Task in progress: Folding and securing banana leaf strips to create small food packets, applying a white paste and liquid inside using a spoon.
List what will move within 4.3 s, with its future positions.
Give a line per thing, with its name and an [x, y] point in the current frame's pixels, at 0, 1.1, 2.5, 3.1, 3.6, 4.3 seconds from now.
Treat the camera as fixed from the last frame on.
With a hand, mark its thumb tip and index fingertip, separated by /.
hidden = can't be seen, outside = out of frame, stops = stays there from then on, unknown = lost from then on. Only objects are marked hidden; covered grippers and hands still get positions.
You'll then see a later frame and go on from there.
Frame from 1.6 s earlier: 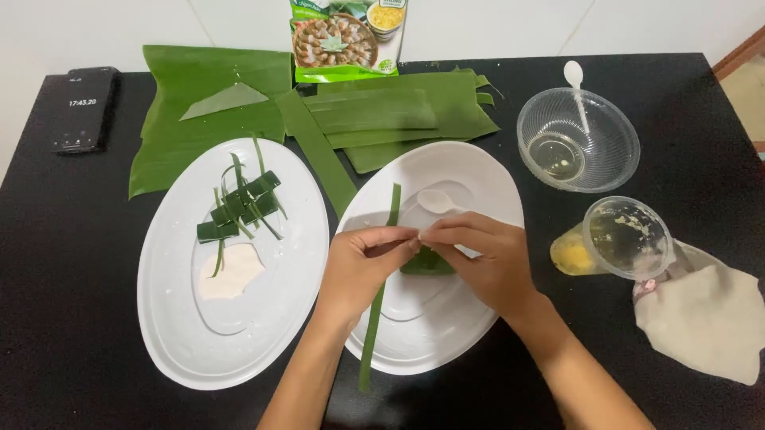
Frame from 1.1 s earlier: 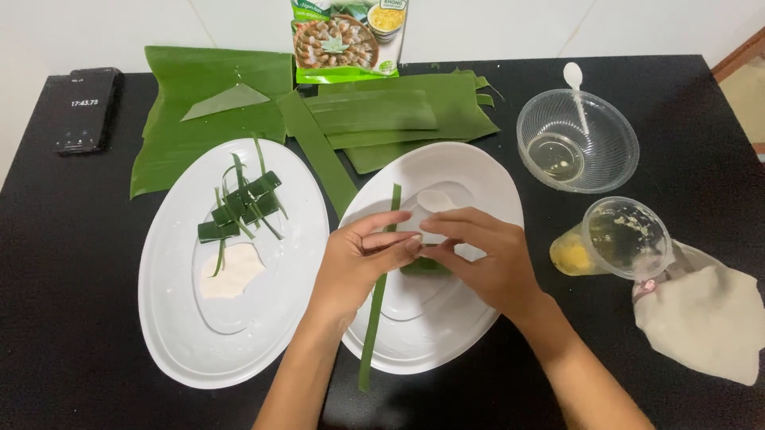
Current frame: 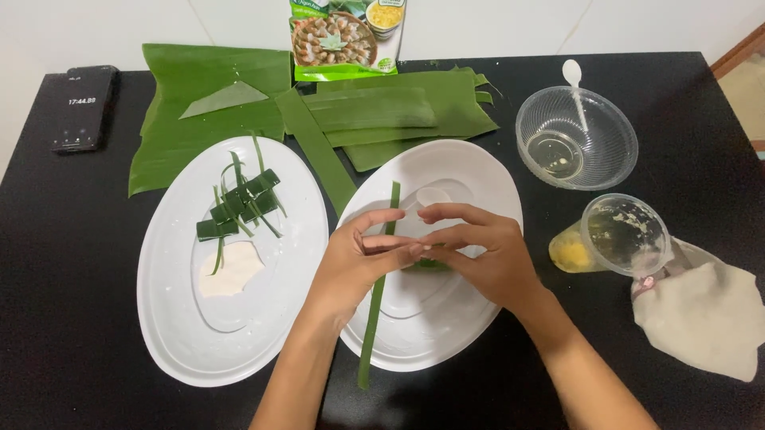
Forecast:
left hand: [427, 252]/[407, 214] [423, 240]/[417, 227] [434, 257]/[414, 213] [435, 261]/[416, 216] [434, 260]/[412, 213] [427, 243]/[419, 222]

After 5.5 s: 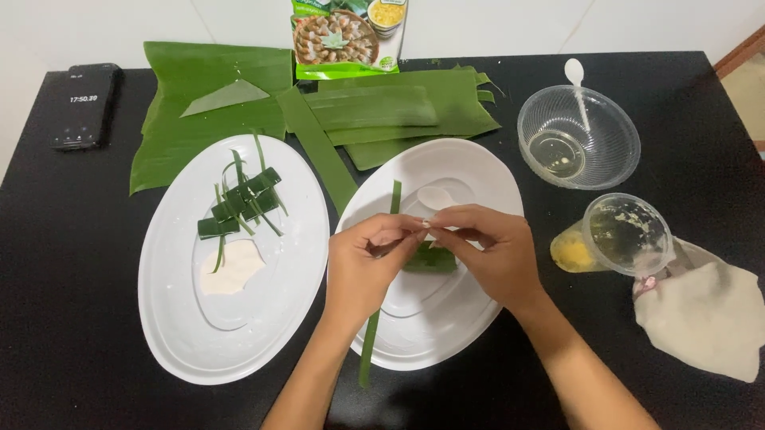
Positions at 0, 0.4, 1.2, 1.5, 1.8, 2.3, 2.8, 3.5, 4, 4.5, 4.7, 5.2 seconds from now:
left hand: [425, 237]/[426, 223] [418, 230]/[423, 214] [420, 232]/[407, 202] [432, 246]/[413, 208] [431, 250]/[411, 212] [433, 256]/[410, 211] [434, 256]/[407, 208] [426, 241]/[421, 227] [427, 234]/[419, 218] [429, 252]/[410, 214] [435, 255]/[413, 212] [434, 261]/[411, 214]
right hand: [436, 237]/[431, 220] [437, 234]/[431, 214] [433, 240]/[427, 217] [434, 240]/[424, 229] [427, 246]/[419, 237] [422, 249]/[417, 242] [424, 251]/[416, 241] [431, 239]/[426, 227] [425, 232]/[417, 222] [426, 247]/[418, 239] [426, 247]/[419, 241] [422, 254]/[417, 243]

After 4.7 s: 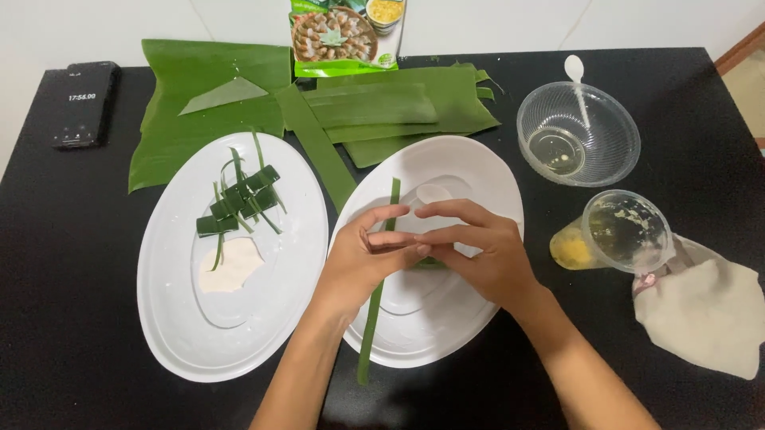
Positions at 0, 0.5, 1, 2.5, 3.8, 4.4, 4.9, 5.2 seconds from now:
left hand: [433, 252]/[411, 211] [432, 259]/[410, 213] [429, 254]/[405, 212] [397, 260]/[405, 246] [410, 280]/[410, 231] stops
right hand: [424, 245]/[417, 240] [421, 253]/[415, 241] [423, 253]/[416, 244] [429, 244]/[427, 241] [436, 252]/[428, 250] [435, 271]/[419, 260] [443, 268]/[421, 257] [436, 274]/[416, 262]

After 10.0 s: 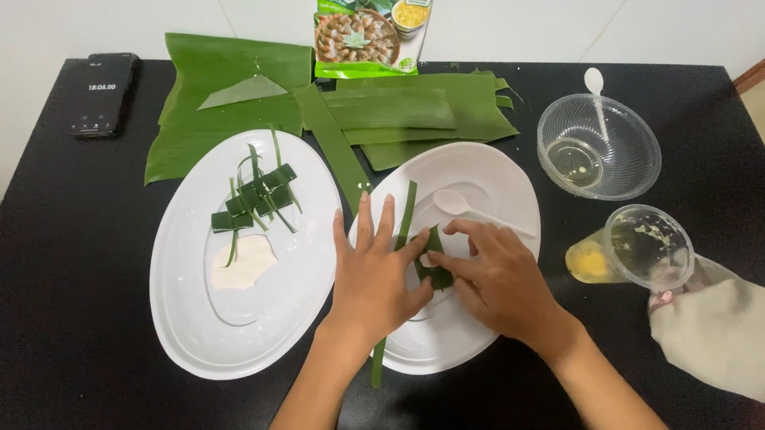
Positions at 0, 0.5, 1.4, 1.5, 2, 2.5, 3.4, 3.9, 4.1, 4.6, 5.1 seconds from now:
white plastic spoon: [482, 215] [482, 215] [486, 215] [518, 225] [702, 288] [747, 276] [647, 300] [654, 303] [656, 305] [645, 305] [641, 301]
clear plastic cup with yellow filling: [629, 250] [629, 250] [629, 250] [629, 250] [629, 250] [639, 250] [619, 275] [623, 279] [626, 279] [630, 281] [644, 281]
left hand: [426, 285]/[426, 234] [428, 284]/[426, 234] [421, 281]/[427, 234] [439, 273]/[439, 222] [659, 234]/[621, 218] [638, 227]/[624, 231] [607, 249]/[609, 250] [614, 251]/[614, 251] [609, 252]/[611, 254] [612, 254]/[611, 258] [620, 253]/[619, 259]
right hand: [459, 270]/[432, 260] [461, 272]/[436, 260] [502, 231]/[487, 216] [546, 255]/[526, 225] [704, 300]/[713, 288] [762, 283]/[764, 276] [677, 323]/[649, 302] [680, 327]/[657, 305] [689, 325]/[653, 307] [670, 325]/[647, 304] [658, 321]/[646, 300]

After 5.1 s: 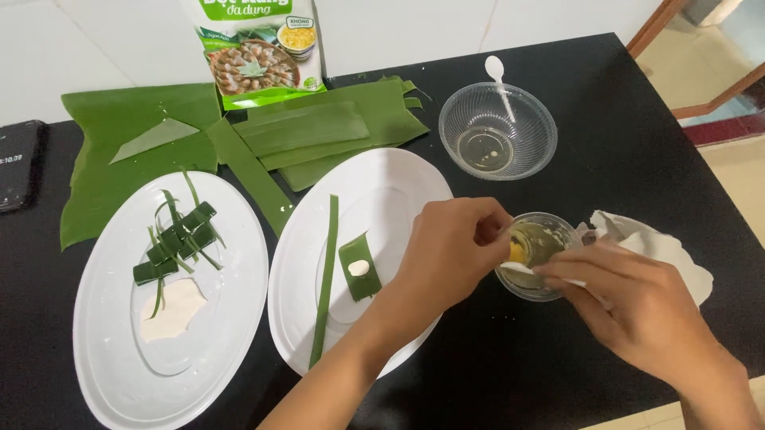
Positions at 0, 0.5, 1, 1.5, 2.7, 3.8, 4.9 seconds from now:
small white dough piece: [359, 268] [359, 268] [359, 268] [359, 268] [359, 268] [357, 255] [380, 256]
small banana leaf rectangle: [359, 268] [359, 268] [359, 268] [359, 268] [360, 272] [362, 256] [386, 254]
white plastic spoon: [541, 275] [631, 214] [424, 238] [377, 249] [383, 228] [364, 223] [364, 223]
clear plastic cup with yellow filling: [537, 256] [540, 233] stops
left hand: [508, 234]/[510, 239] [519, 194]/[521, 201] [305, 196]/[297, 200] [334, 288]/[347, 280] [342, 291]/[358, 273] [334, 256]/[333, 253] [365, 270]/[383, 252]
right hand: [559, 290]/[546, 272] [674, 198]/[649, 203] [458, 219]/[443, 226] [410, 230]/[390, 234] [417, 219]/[399, 218] [382, 249]/[378, 238] [380, 254]/[381, 216]

